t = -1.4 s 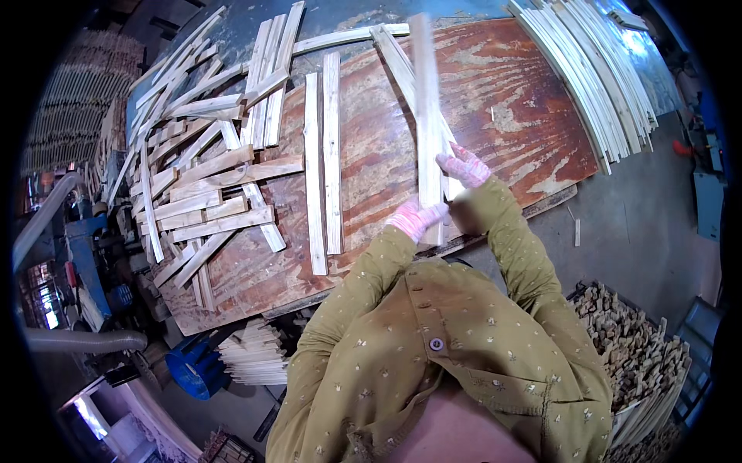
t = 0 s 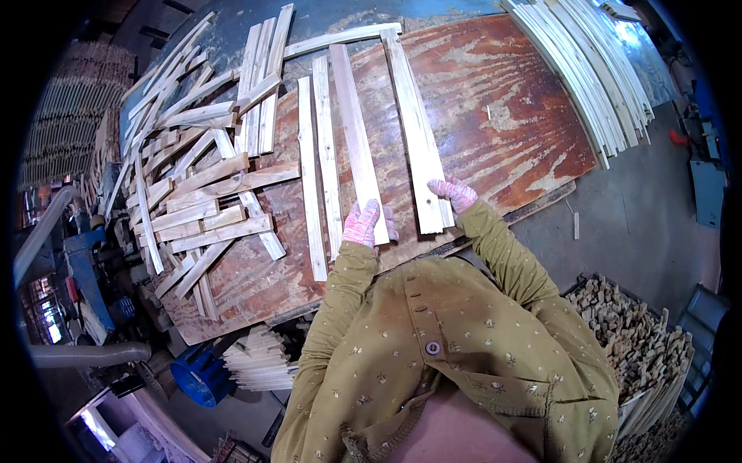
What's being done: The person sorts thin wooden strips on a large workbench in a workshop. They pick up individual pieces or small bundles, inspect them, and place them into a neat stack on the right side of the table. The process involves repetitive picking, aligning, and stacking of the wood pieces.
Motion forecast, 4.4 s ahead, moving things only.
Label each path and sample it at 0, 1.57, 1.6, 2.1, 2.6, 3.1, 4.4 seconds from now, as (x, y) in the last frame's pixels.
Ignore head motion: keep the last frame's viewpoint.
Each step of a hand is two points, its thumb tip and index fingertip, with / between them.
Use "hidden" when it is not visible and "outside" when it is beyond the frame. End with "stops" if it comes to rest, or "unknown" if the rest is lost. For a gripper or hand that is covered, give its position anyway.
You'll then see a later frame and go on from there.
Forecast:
pinkish wooden strip: (357, 145) (349, 138) (352, 136) (351, 143) (345, 139) (324, 126) (287, 145)
curved pale wooden strip: (415, 130) (422, 120) (419, 118) (392, 121) (375, 144) (370, 131) (512, 70)
left hand: (373, 201)/(376, 199) (359, 189)/(378, 188) (365, 188)/(380, 189) (350, 197)/(381, 196) (385, 194)/(383, 184) (391, 190)/(379, 170) (351, 218)/(299, 205)
right hand: (431, 183)/(422, 177) (450, 182)/(441, 165) (439, 187)/(437, 167) (412, 203)/(437, 160) (412, 225)/(415, 186) (426, 231)/(420, 201) (529, 133)/(540, 133)

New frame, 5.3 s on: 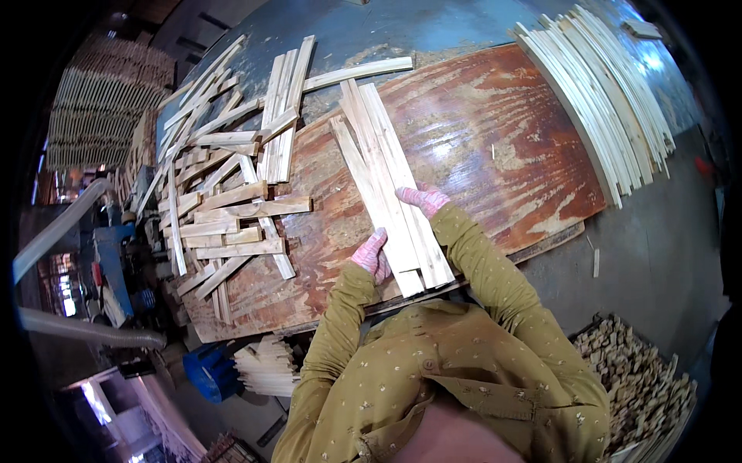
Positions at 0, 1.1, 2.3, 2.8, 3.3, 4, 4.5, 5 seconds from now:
narrow pale wooden strip: (388, 185) (392, 202) hidden hidden hidden hidden hidden hidden
knotted pale wooden strip: (403, 179) (401, 197) hidden hidden hidden hidden hidden hidden
slim white wooden strip: (174, 222) (174, 222) (174, 222) (174, 222) (177, 216) (221, 205) (232, 238) (234, 239)
pale wooden slat: hidden hidden hidden (214, 265) (214, 265) (193, 247) (235, 268) (235, 261)
cream wooden slat: hidden hidden hidden (247, 203) (247, 203) (247, 203) (238, 202) (284, 202)
left hand: (385, 229)/(399, 228) (364, 292)/(373, 281) (412, 348)/(418, 323) (234, 287)/(230, 283) (205, 245)/(199, 240) (187, 233)/(181, 239) (205, 218)/(195, 237) (239, 238)/(239, 234)
right hand: (396, 191)/(396, 188) (394, 271)/(409, 238) outside (261, 285)/(254, 257) (239, 243)/(230, 212) (234, 245)/(239, 224) (244, 268)/(247, 243) (247, 273)/(253, 231)

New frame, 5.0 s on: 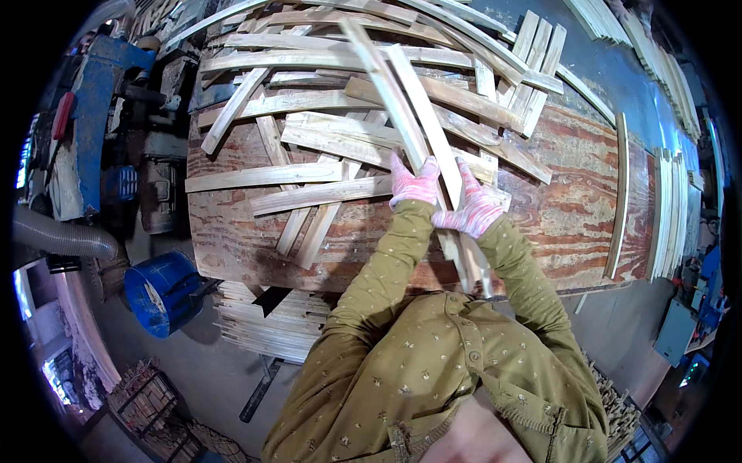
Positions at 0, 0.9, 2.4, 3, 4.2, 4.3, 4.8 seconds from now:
slim white wooden strip: (438, 156) (555, 203) (579, 214) hidden hidden hidden hidden
pale wooden slat: (450, 191) (559, 229) hidden hidden hidden hidden hidden
cream wooden slat: (403, 127) (535, 180) hidden hidden hidden hidden hidden
orange-tinted wooden strip: (446, 98) (431, 163) (572, 205) (583, 217) hidden hidden hidden
light tan wooden strip: hidden (405, 143) (405, 143) (394, 134) (555, 195) (563, 204) (591, 217)
left hand: (429, 155)/(403, 144) (457, 196)/(462, 181) (557, 251)/(552, 249) (378, 132)/(344, 140) (539, 160)/(533, 157) (543, 177)/(538, 177) (545, 190)/(549, 173)
right hand: (436, 212)/(459, 160) (549, 225)/(552, 198) (553, 241)/(579, 231) (479, 207)/(495, 166) (547, 268)/(572, 262) (547, 268)/(582, 260) (544, 265)/(580, 250)

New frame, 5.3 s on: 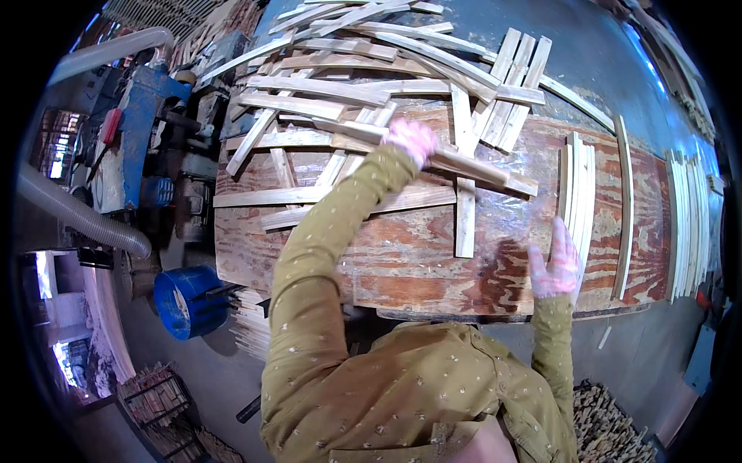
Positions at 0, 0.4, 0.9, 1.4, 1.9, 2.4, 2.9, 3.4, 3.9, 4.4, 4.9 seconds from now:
brown wooden strip: (423, 154) (487, 178) (557, 212) (552, 226) (552, 226) (552, 226) (552, 226) hidden hidden hidden hidden
brown streaked wooden strip: (446, 168) (440, 160) (457, 114) (337, 137) stops
white knotted wooden strip: (465, 174) (465, 174) (465, 174) (468, 169) (480, 174) (421, 131) (383, 194) stops
pale bowed wooden strip: (525, 95) (525, 95) (525, 95) (525, 95) (539, 91) (534, 110) (531, 193) (568, 195) (466, 205) (531, 213) (576, 259)
flat cream wooden strip: (495, 86) (495, 86) (495, 86) (495, 86) (495, 86) (495, 86) (458, 186) (436, 205) (360, 223) (462, 166) (486, 172)
left hand: (426, 159)/(425, 146) (430, 190)/(430, 145) (386, 155)/(387, 137) (476, 156)/(443, 124) (486, 152)/(458, 113) (419, 170)/(405, 146) (463, 220)/(467, 216) (432, 252)/(429, 240) (345, 333)/(351, 310) (469, 244)/(466, 225) (482, 215)/(480, 200)
right hand: (530, 247)/(561, 219) (487, 260)/(507, 231) (546, 272)/(577, 255) (497, 192)/(525, 173) (495, 131)/(500, 131) (494, 190)/(493, 176) (517, 271)/(503, 266) (546, 296)/(532, 294) (451, 298)/(466, 274) (506, 249)/(508, 235) (573, 300)/(554, 268)

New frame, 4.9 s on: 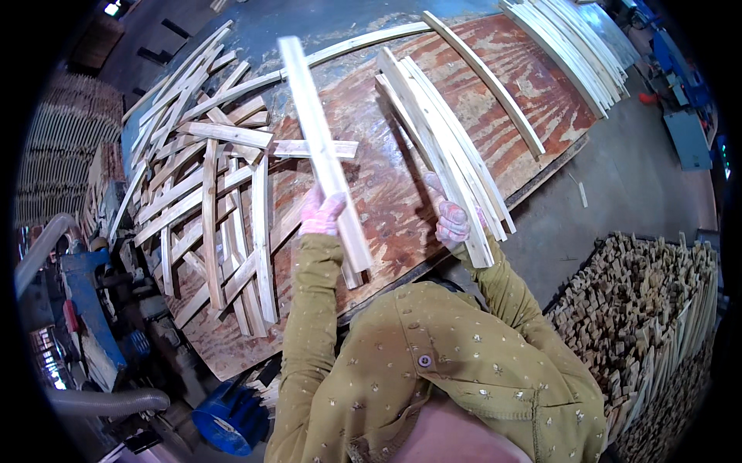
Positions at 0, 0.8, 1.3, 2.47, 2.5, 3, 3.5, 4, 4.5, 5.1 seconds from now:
flat cream wooden strip: (323, 156) (374, 170) (416, 156) (405, 123) (405, 123) (405, 123) hidden hidden hidden hidden
thin bowed wooden strip: hidden (412, 176) (531, 143) hidden hidden hidden hidden hidden hidden hidden
wide curved wooden strip: hidden hidden hidden hidden hidden (455, 147) (522, 105) (599, 94) (608, 105) (622, 79)
bundle of wooden strips: (458, 145) (458, 145) (458, 145) (425, 140) (424, 140) (429, 141) (429, 144) (555, 60) (537, 76) (547, 61)
left hand: (337, 192)/(332, 181) (394, 205)/(375, 196) (446, 194)/(428, 184) (480, 190)/(430, 180) (479, 189)/(429, 179) (477, 187)/(418, 179) (466, 190)/(417, 168) (563, 71)/(582, 74) (546, 90)/(548, 93) (609, 116)/(607, 86)
right hand: (469, 191)/(428, 180) (438, 214)/(421, 201) (554, 197)/(526, 173) (540, 86)/(540, 65) (529, 98)/(528, 76) (456, 158)/(457, 143) (525, 128)/(519, 120) (600, 98)/(596, 90) (610, 107)/(606, 103) (615, 96)/(613, 92)

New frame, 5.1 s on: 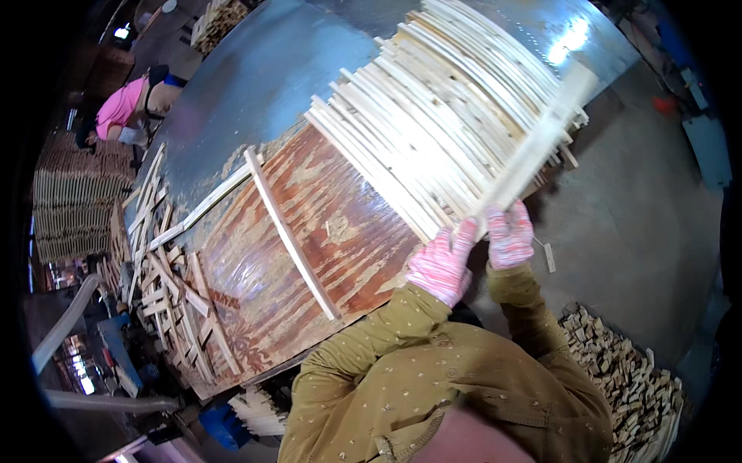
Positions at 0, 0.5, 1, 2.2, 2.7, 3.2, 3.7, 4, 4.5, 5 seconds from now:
long curved wooden strip: (288, 235) (288, 235) (288, 235) (265, 236) (243, 285) (231, 308) (175, 311) (180, 355) (186, 363) (237, 326)
white knotted wooden strip: (196, 339) (196, 339) (196, 339) (196, 339) (196, 339) (196, 341) (221, 356) (225, 362) (230, 378) (232, 378)
pinkish flat wooden strip: (212, 313) (212, 313) (212, 313) (212, 313) (218, 298) (246, 304) (198, 301) (205, 339) (213, 342) (255, 320)
wide curved wooden strip: (531, 156) (413, 122) (428, 94) hidden hidden hidden hidden hidden hidden hidden
left hand: (452, 262)/(453, 209) (335, 142)/(311, 110) (343, 98)/(335, 97) (319, 244)/(308, 241) (240, 340)/(232, 345) (202, 352)/(189, 354) (234, 379)/(243, 367) (234, 379)/(236, 360) (231, 385)/(233, 376) (235, 381)/(233, 372)
right hand: (490, 210)/(505, 189) (480, 179)/(484, 140) (467, 138)/(475, 105) (344, 259)/(333, 221) (284, 309)/(286, 283) (262, 328)/(265, 326) (226, 345)/(223, 331) (230, 356)/(218, 339) (228, 338)/(209, 322) (292, 315)/(266, 299)

